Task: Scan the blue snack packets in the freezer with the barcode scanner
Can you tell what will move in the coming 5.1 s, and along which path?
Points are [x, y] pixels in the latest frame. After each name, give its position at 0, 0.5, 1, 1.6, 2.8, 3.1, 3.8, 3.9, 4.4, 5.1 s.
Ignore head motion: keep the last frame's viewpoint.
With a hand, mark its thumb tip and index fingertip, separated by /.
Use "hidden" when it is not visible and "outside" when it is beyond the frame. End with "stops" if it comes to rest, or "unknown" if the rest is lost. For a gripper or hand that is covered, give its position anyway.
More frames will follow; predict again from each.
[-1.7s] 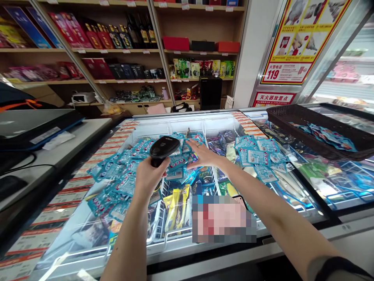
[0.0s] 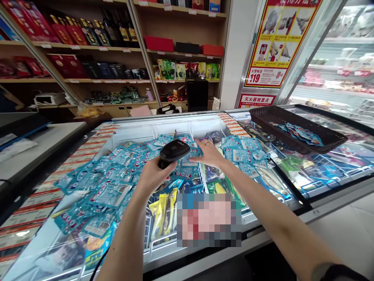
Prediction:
black barcode scanner: [174, 152] [177, 156] [187, 157] [190, 158] [175, 152] [174, 152] [178, 153] [178, 153] [179, 154] [184, 157]
blue snack packet: [196, 148] [217, 144] [219, 141] [215, 142] [237, 147] [240, 146] [240, 146] [240, 146] hidden hidden
blue snack packet: hidden hidden hidden hidden [207, 153] [203, 153] [209, 154] [211, 154] [220, 155] [221, 143]
left hand: [177, 165]/[172, 170] [180, 169]/[174, 173] [189, 170]/[182, 174] [191, 171]/[185, 175] [178, 165]/[175, 169] [177, 165]/[175, 169] [180, 167]/[176, 170] [180, 167]/[176, 171] [181, 168]/[177, 172] [186, 171]/[181, 174]
right hand: [191, 161]/[195, 143] [221, 141]/[224, 140] [225, 140]/[225, 139] [222, 143]/[222, 140] [233, 142]/[234, 133] [196, 164]/[196, 155] [209, 158]/[213, 145] unknown

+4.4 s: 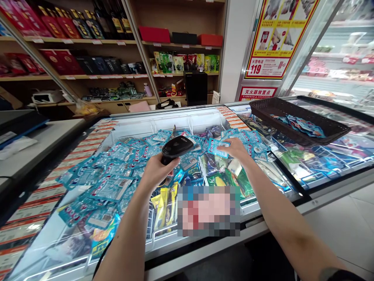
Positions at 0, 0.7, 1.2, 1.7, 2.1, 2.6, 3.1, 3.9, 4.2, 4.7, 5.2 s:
black barcode scanner: [177, 148] [182, 150] [185, 151] [186, 152] [186, 152] [184, 151] [179, 149] [174, 147] [175, 147] [185, 153] [187, 155]
blue snack packet: [219, 148] [220, 136] [217, 136] [217, 136] [215, 136] [219, 134] [239, 136] [244, 136] stops
blue snack packet: hidden hidden hidden hidden hidden hidden [206, 143] [206, 144] [215, 142] stops
left hand: [179, 161]/[175, 165] [184, 164]/[179, 167] [186, 165]/[181, 168] [188, 166]/[182, 170] [188, 165]/[182, 171] [186, 165]/[180, 169] [182, 163]/[177, 166] [178, 161]/[174, 165] [177, 161]/[174, 164] [185, 168]/[181, 172] [187, 168]/[182, 174]
right hand: [218, 148]/[222, 144] [223, 136]/[224, 137] [220, 139]/[225, 133] [221, 138]/[226, 134] [219, 139]/[222, 136] [223, 136]/[226, 134] [246, 135]/[246, 132] [208, 146]/[212, 145] [222, 136]/[221, 137] [224, 135]/[225, 135] [223, 136]/[225, 135]

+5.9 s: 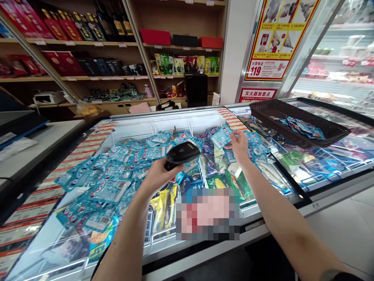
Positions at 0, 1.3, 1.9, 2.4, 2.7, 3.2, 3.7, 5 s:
black barcode scanner: [183, 154] [172, 148] [173, 148] [175, 150] [182, 155] [184, 156] [181, 154] [172, 149]
blue snack packet: [222, 137] [240, 139] [240, 139] [240, 139] hidden hidden hidden hidden
blue snack packet: hidden [192, 159] [201, 157] [215, 150] [213, 142] [212, 140] [221, 135] [237, 141]
left hand: [184, 167]/[179, 172] [175, 162]/[173, 166] [176, 162]/[173, 166] [178, 164]/[174, 167] [183, 169]/[179, 173] [185, 170]/[179, 176] [183, 167]/[178, 171] [176, 162]/[174, 165]
right hand: [231, 134]/[232, 134] [197, 172]/[189, 165] [197, 167]/[198, 147] [216, 145]/[218, 142] [221, 140]/[224, 138] [219, 139]/[223, 138] [230, 134]/[233, 132] [202, 156]/[200, 148]

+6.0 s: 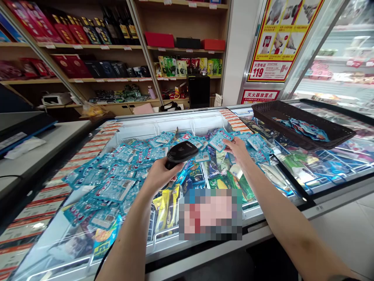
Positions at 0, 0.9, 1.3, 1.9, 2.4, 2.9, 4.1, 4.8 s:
black barcode scanner: [182, 152] [187, 156] [188, 155] [188, 148] [188, 149] [189, 150] [177, 142] [172, 145]
blue snack packet: [220, 140] [215, 140] [214, 140] [215, 138] [215, 137] [214, 138] [243, 141] [243, 141]
left hand: [184, 167]/[179, 171] [189, 169]/[183, 173] [189, 167]/[184, 171] [189, 161]/[185, 165] [189, 161]/[184, 166] [190, 162]/[184, 168] [179, 153]/[177, 157] [176, 155]/[172, 160]
right hand: [224, 140]/[228, 141] [220, 142]/[224, 141] [220, 142]/[222, 142] [221, 140]/[223, 139] [223, 139]/[224, 140] [221, 139]/[224, 140] [194, 141]/[198, 138] [195, 145]/[196, 142]

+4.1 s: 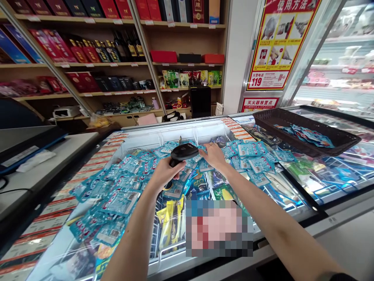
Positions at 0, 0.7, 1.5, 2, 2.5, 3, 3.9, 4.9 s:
black barcode scanner: [184, 153] [180, 156] [192, 155] [191, 148] [197, 152] [196, 155] [193, 156] [192, 156]
blue snack packet: [202, 152] [201, 151] [221, 146] [213, 141] [214, 143] [213, 144] [213, 144] [239, 146]
left hand: [186, 163]/[183, 167] [183, 166]/[179, 171] [195, 165]/[191, 170] [194, 158]/[191, 161] [198, 162]/[194, 164] [198, 165]/[194, 168] [196, 167]/[190, 173] [194, 167]/[189, 171]
right hand: [200, 151]/[203, 147] [200, 154]/[202, 152] [223, 146]/[225, 150] [217, 145]/[219, 147] [217, 147]/[218, 148] [217, 147]/[218, 147] [217, 148]/[217, 146] [241, 145]/[239, 136]

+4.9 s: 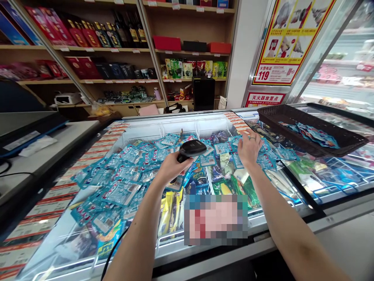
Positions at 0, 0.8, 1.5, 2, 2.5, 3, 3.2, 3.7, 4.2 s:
blue snack packet: [207, 148] [210, 153] [222, 144] [221, 142] [221, 141] [219, 141] [222, 139] [249, 139] [249, 139]
blue snack packet: [207, 160] [212, 168] stops
right hand: [243, 141]/[241, 132] [207, 160]/[212, 148] [227, 140]/[230, 142] [227, 141]/[228, 140] [226, 140]/[228, 140] [224, 141]/[226, 141] [229, 139]/[231, 138] [253, 140]/[265, 132] [214, 163]/[216, 155]

